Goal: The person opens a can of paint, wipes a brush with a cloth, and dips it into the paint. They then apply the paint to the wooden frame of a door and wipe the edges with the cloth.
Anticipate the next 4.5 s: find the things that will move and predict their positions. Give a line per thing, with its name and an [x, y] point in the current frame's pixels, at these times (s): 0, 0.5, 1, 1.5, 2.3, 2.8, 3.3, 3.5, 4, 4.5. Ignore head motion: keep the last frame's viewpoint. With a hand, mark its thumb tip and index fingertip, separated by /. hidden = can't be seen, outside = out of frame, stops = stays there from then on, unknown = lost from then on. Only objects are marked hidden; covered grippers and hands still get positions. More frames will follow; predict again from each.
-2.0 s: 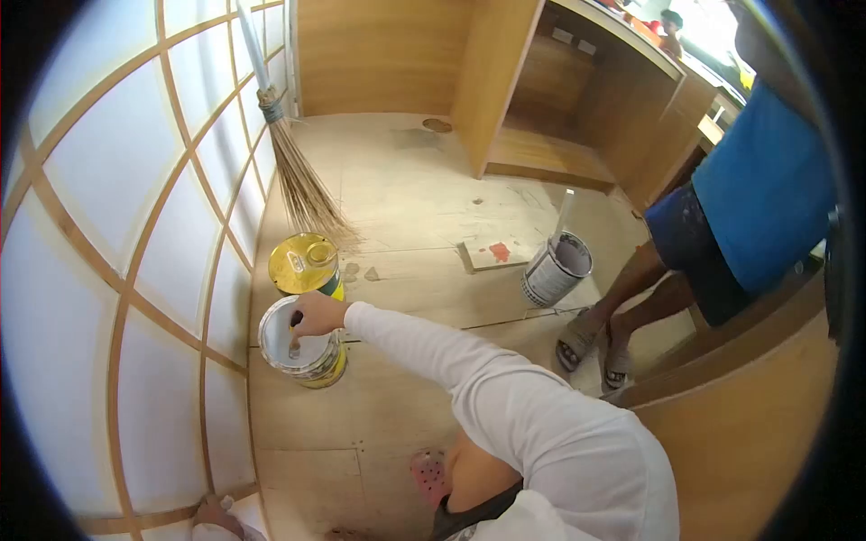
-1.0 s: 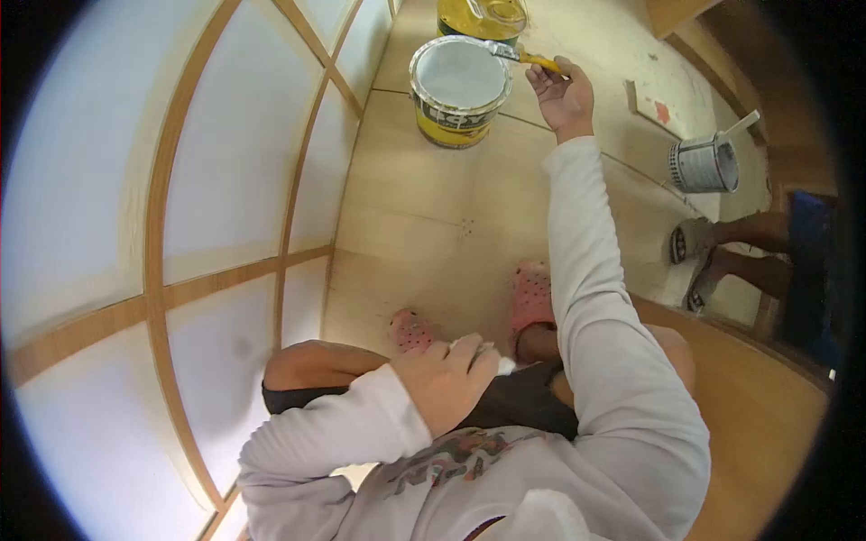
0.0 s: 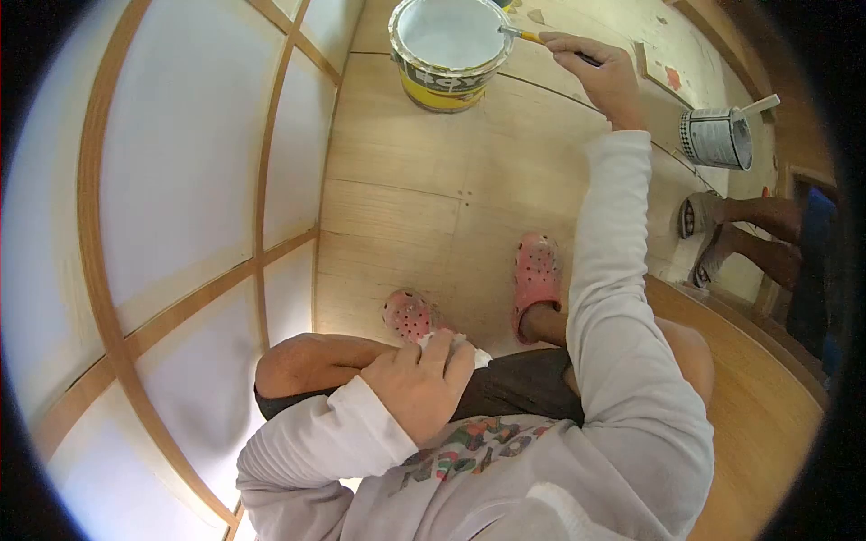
yellow-handled paintbrush: [544, 41] [558, 46] [396, 99] [347, 122] [341, 115] [348, 104] [353, 106] [350, 103] [334, 93] [341, 100]
white stained cloth: [463, 350] [462, 344] [458, 343] [402, 351] [386, 348] stops
left hand: [445, 376]/[458, 343] [449, 372]/[462, 338] [438, 369]/[454, 334] [399, 377]/[400, 342] [387, 372]/[387, 338] [381, 373]/[382, 335] [385, 370]/[386, 332] [382, 369]/[382, 332] [386, 369]/[386, 333] [387, 372]/[389, 336]
right hand: [558, 49]/[551, 41] [585, 56]/[568, 45] [389, 111]/[386, 105] [341, 114]/[342, 121] [333, 103]/[337, 110] [338, 98]/[347, 105] [348, 105]/[356, 111] [344, 95]/[349, 105] [327, 84]/[336, 95] [333, 91]/[337, 101]

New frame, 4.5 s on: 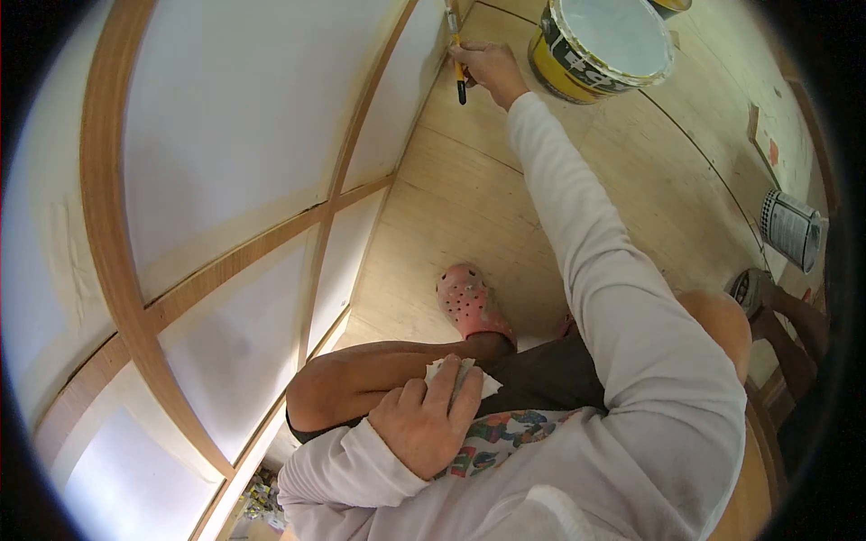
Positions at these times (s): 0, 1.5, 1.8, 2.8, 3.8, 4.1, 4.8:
yellow-handled paintbrush: [457, 57] [468, 35] [469, 27] [474, 62] [479, 56] [473, 56] [254, 344]
white stained cloth: [465, 376] [478, 365] [483, 371] [462, 363] [471, 354] [471, 338] [488, 282]
left hand: [460, 404]/[473, 368] [472, 398]/[485, 357] [478, 401]/[491, 358] [456, 388]/[466, 353] [465, 383]/[478, 344] [470, 364]/[483, 329] [384, 289]/[410, 241]
right hand: [451, 44]/[451, 56] [465, 29]/[470, 40] [461, 29]/[474, 42] [466, 48]/[469, 56] [475, 39]/[471, 44] [463, 43]/[470, 53] [485, 323]/[434, 224]

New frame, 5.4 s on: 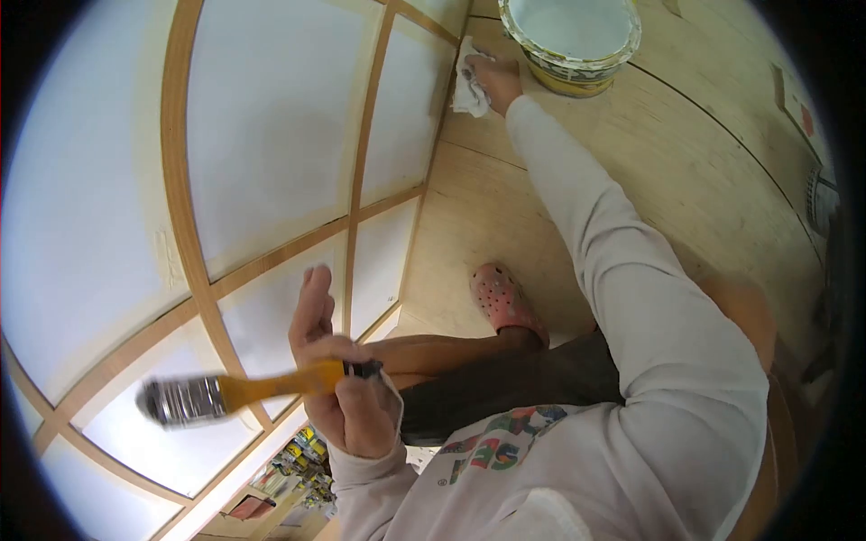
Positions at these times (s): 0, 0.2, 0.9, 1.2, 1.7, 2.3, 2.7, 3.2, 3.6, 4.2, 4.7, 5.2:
yellow-handled paintbrush: [257, 388] [262, 406] [271, 421] [282, 426] [307, 427] [291, 402] [303, 416] [304, 395] [305, 380] [309, 290] outside [559, 14]
white stained cloth: [468, 81] [459, 76] [454, 72] [439, 63] [473, 95] [424, 24] outside [461, 27] [474, 65] [492, 189] stops
left hand: [337, 381]/[363, 342] [328, 393]/[356, 361] [350, 409]/[368, 384] [361, 417]/[379, 394] [394, 413]/[402, 390] [372, 395]/[386, 374] [394, 405]/[407, 387] unknown
right hand: [466, 56]/[468, 51] [455, 45]/[455, 49] [434, 55]/[436, 37] [416, 50]/[419, 27] [462, 73]/[462, 52] [417, 23]/[410, 2] [431, 8]/outside [457, 37]/[443, 19] [461, 48]/[456, 37] [432, 169]/[429, 156] [569, 12]/outside [564, 8]/outside

